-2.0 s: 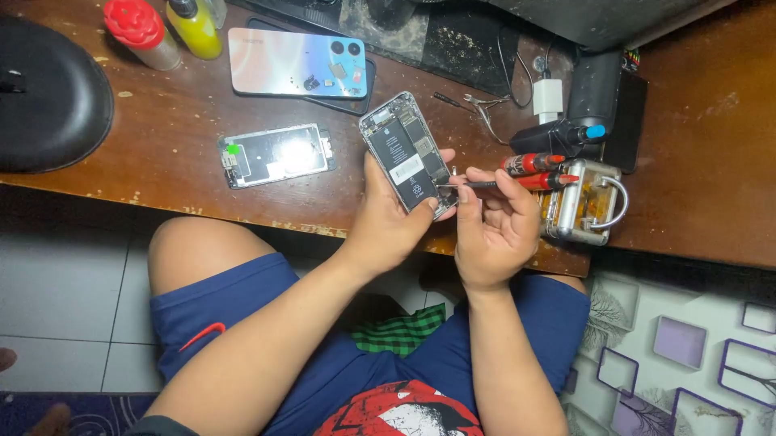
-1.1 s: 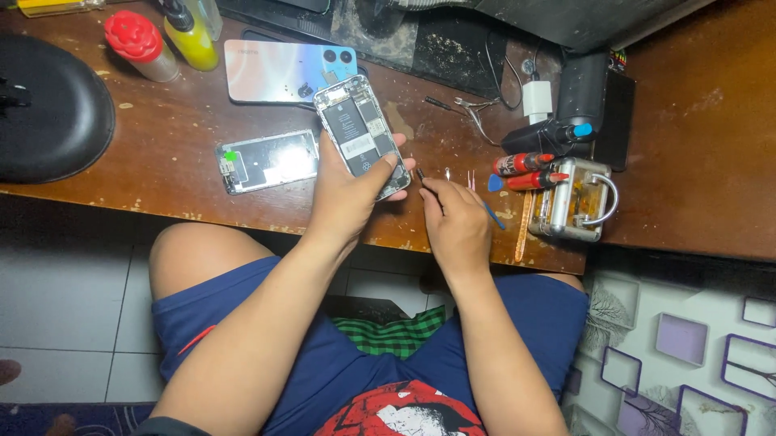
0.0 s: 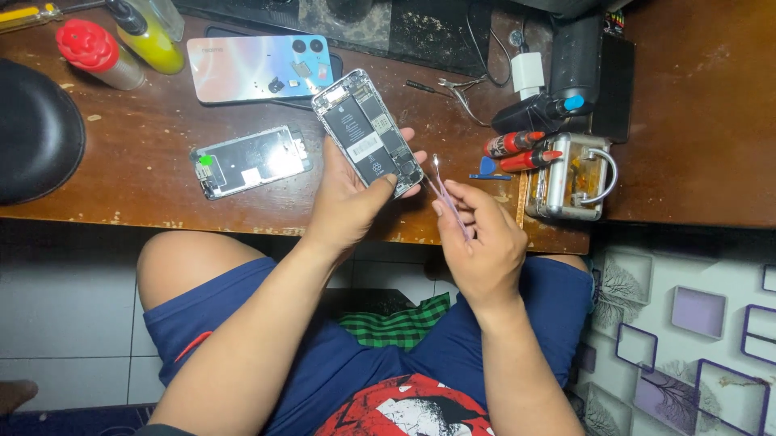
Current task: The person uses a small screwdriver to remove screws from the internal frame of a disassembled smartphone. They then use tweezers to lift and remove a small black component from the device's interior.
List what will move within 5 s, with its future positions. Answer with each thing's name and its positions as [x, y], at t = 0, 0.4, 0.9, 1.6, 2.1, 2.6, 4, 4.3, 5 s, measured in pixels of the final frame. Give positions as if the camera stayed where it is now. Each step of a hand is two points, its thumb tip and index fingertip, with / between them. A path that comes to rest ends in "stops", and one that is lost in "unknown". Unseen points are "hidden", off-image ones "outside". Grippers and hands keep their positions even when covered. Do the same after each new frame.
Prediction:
opened smartphone with exposed battery: [367, 133] [375, 135] [375, 139] [344, 127] [342, 123] [359, 129] [397, 144] stops
pink tweezers: [450, 206] [431, 196] [422, 191] [469, 175] stops
thin metal pry tool: [439, 179] [439, 179] [439, 179] [439, 179] [439, 179] [494, 175] [497, 209] stops
left hand: [396, 185]/[368, 121] [409, 180]/[377, 129] [411, 182]/[376, 131] [388, 164]/[342, 116] [388, 165]/[336, 111] [392, 176]/[352, 111] [431, 189]/[411, 148] stops
right hand: [440, 202]/[448, 187] [428, 194]/[426, 192] [429, 196]/[424, 196] [470, 176]/[473, 169] [451, 206]/[451, 193] [485, 175]/[482, 168] [443, 198]/[456, 215] stops

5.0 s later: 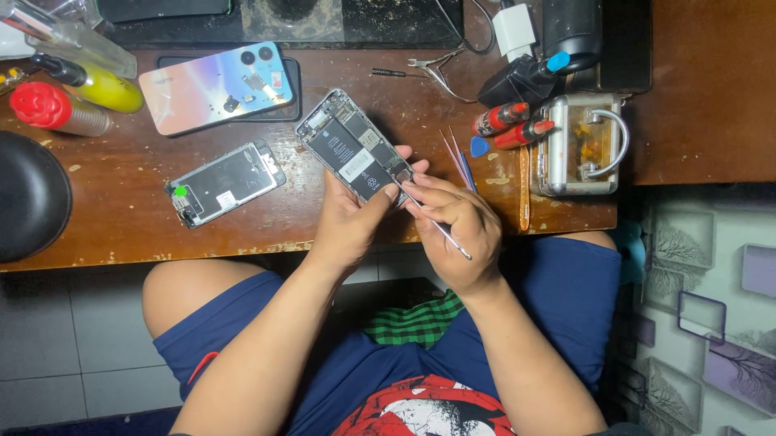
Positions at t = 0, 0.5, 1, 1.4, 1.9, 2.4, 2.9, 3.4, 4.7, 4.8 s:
thin metal pry tool: [434, 222] [424, 233] [415, 232] [427, 226] [420, 232] [409, 238] [409, 236] [420, 237] [433, 213] [432, 212]
right hand: [402, 199]/[418, 215] [403, 204]/[411, 220] [394, 209]/[405, 220] [401, 201]/[414, 216] [401, 205]/[410, 221] [393, 211]/[398, 219] [392, 211]/[401, 221] [399, 212]/[410, 224] [410, 201]/[427, 213] [410, 200]/[428, 214]

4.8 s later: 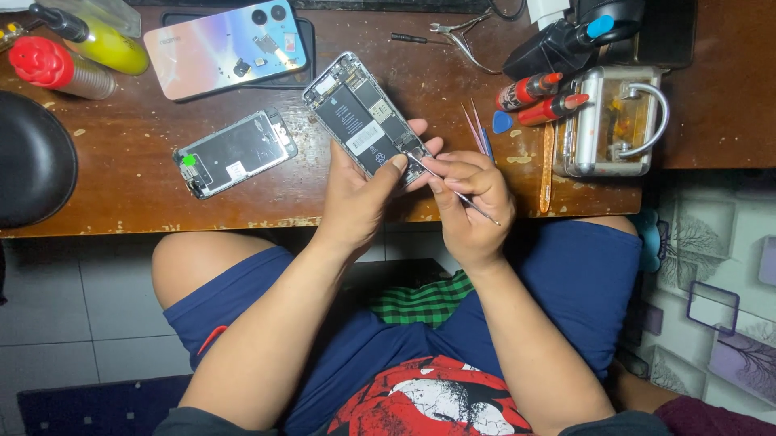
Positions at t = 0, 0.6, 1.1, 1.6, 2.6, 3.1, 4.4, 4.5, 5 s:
opened smartphone with exposed battery: [366, 119] [368, 119] [366, 118] [366, 118] [374, 119] [386, 127] [398, 130] [394, 127] [377, 120]
thin metal pry tool: [453, 189] [462, 185] [449, 194] [458, 194] [463, 182] [474, 177] [482, 181] [479, 185] [460, 199]
left hand: [408, 161]/[382, 116] [407, 160]/[382, 117] [405, 160]/[379, 113] [406, 161]/[377, 111] [406, 164]/[386, 119] [412, 176]/[399, 125] [420, 180]/[411, 129] [420, 176]/[408, 125] [413, 169]/[390, 119]
right hand: [430, 175]/[448, 190] [438, 171]/[454, 184] [426, 177]/[440, 191] [436, 179]/[450, 191] [440, 171]/[454, 182] [450, 173]/[466, 176] [454, 176]/[472, 179] [450, 176]/[471, 183] [428, 179]/[444, 194]

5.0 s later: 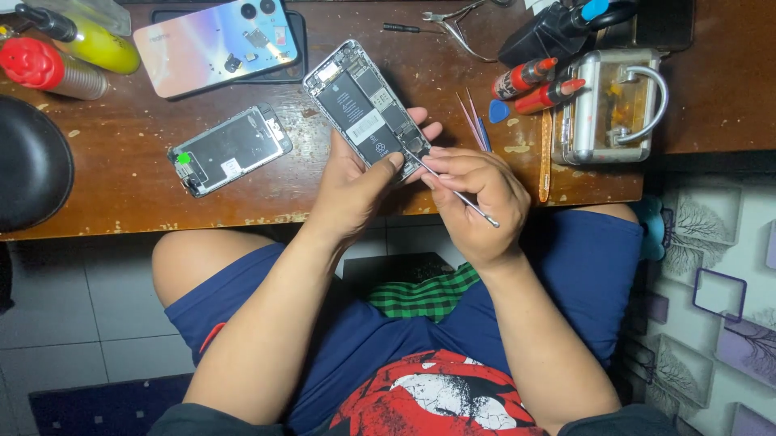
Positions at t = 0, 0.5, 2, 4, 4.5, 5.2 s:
opened smartphone with exposed battery: [367, 111] [363, 109] [365, 116] [336, 102] [331, 94] [316, 92]
thin metal pry tool: [453, 189] [448, 186] [429, 201] [454, 110] stops
left hand: [406, 161]/[381, 110] [405, 159]/[381, 111] [405, 152]/[376, 115] [349, 142]/[343, 88] [344, 137]/[337, 79] [308, 108]/[323, 73]
right hand: [420, 170]/[437, 184] [418, 166]/[433, 181] [408, 170]/[416, 187] outside unknown

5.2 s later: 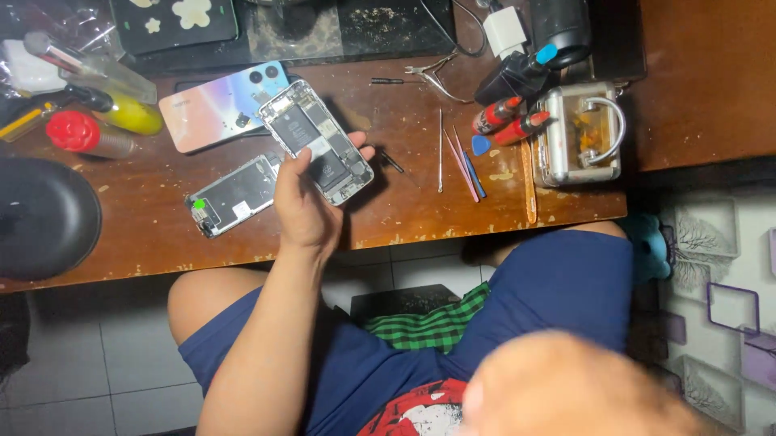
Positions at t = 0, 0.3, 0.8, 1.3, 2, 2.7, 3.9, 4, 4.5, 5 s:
opened smartphone with exposed battery: [315, 142] [313, 142] [323, 142] [338, 148] [337, 148] [345, 154] [355, 162] [355, 163] [372, 170] [364, 149]
small black screwdriver: [390, 161] [390, 161] [445, 151] [441, 160] [444, 165] [446, 166] [408, 187] [408, 188] [414, 178] [467, 164]
left hand: [309, 156]/[321, 126] [283, 149]/[324, 116] [293, 152]/[336, 116] [383, 177]/[350, 142] [387, 175]/[351, 143] [362, 162]/[350, 132] [388, 179]/[384, 169] [389, 180]/[384, 170] [376, 168]/[390, 169] [365, 161]/[352, 126]
right hand: [513, 334]/[490, 316] [396, 178]/[394, 165] [449, 153]/[443, 142] [445, 162]/[454, 144] [452, 155]/[447, 163] [440, 161]/[442, 164] [412, 189]/[411, 181] [413, 187]/[409, 183] [429, 181]/[428, 173] [477, 165]/[472, 145]

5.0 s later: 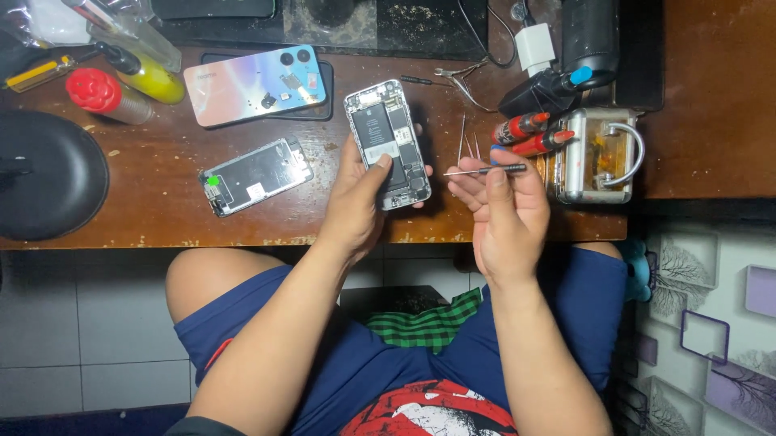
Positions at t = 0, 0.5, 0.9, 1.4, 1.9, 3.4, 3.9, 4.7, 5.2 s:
small black screwdriver: [487, 171] [443, 184] [439, 188] [430, 183] [433, 179] [439, 177] [435, 179] [440, 180] [443, 173]
left hand: [388, 156]/[377, 120] [381, 160]/[385, 124] [381, 160]/[384, 122] [383, 162]/[383, 128] [379, 156]/[387, 131] [345, 145]/[393, 127] stops
right hand: [498, 173]/[494, 153] [436, 189]/[467, 163] [432, 191]/[459, 170] [422, 186]/[436, 178] [428, 179]/[437, 171] [437, 179]/[443, 165] [436, 182]/[435, 166] [437, 180]/[449, 161] [448, 178]/[462, 160]

